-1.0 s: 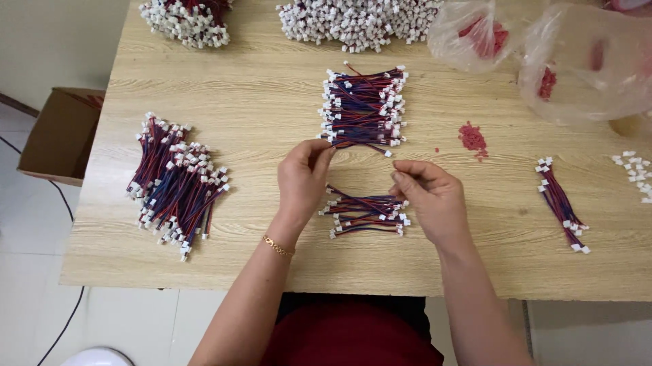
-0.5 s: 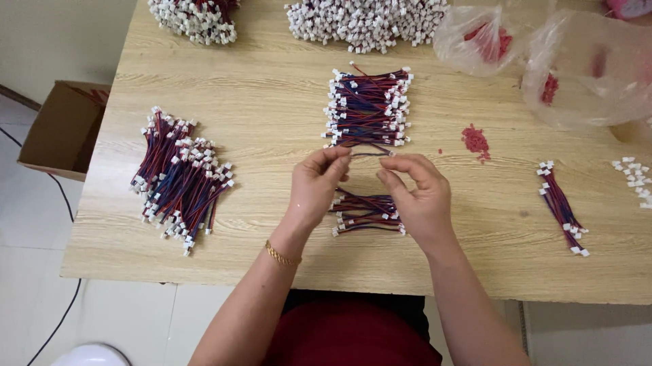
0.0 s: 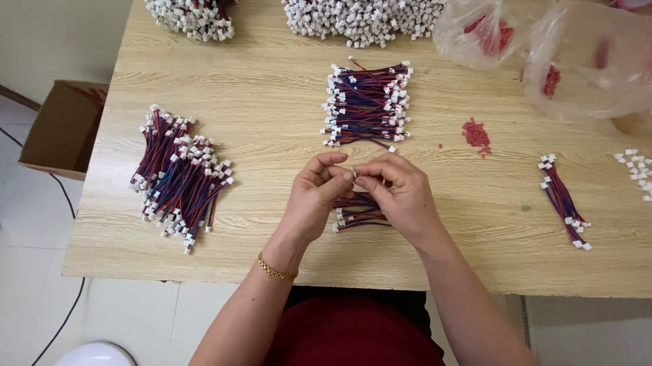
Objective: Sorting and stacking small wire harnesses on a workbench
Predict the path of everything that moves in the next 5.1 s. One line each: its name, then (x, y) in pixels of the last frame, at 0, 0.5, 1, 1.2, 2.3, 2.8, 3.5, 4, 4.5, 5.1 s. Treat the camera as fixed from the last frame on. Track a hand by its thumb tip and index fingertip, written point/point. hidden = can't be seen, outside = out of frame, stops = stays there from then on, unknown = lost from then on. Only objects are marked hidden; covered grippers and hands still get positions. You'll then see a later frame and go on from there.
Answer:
left hand: (350, 175)/(344, 158) (352, 179)/(346, 159) (356, 182)/(351, 161) (357, 182)/(353, 162) (340, 180)/(343, 173) (324, 162)/(327, 156) (322, 159)/(326, 152) (323, 158)/(326, 153) (328, 156)/(324, 144) (333, 151)/(329, 144)
right hand: (355, 177)/(354, 169) (357, 180)/(355, 172) (360, 185)/(364, 171) (359, 184)/(364, 176) (446, 157)/(447, 150) (452, 148)/(451, 150) (449, 162)/(450, 156) (438, 155)/(440, 154) (446, 167)/(447, 161) (436, 171)/(440, 164)

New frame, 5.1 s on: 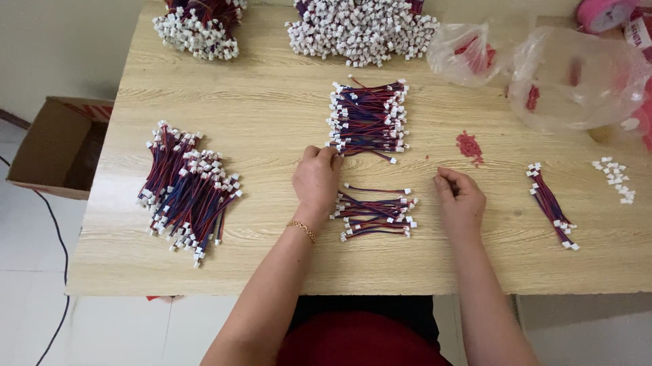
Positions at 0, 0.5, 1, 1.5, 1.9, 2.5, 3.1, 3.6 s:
red and blue wire harness with white connectors: (367, 150) (365, 156) (364, 170) (365, 173) (369, 176) (379, 185) stops
left hand: (339, 161)/(335, 154) (342, 167)/(340, 161) (350, 166)/(349, 158) (350, 165)/(346, 156) (350, 168)/(345, 155) (352, 179)/(353, 172) (341, 155)/(340, 145) (346, 148)/(342, 142)
right hand: (438, 178)/(441, 171) (421, 169)/(424, 163) (361, 162)/(358, 153) (353, 162)/(356, 156) (359, 170)/(357, 163) (416, 158)/(418, 153) (426, 155)/(433, 161) (430, 162)/(434, 161)

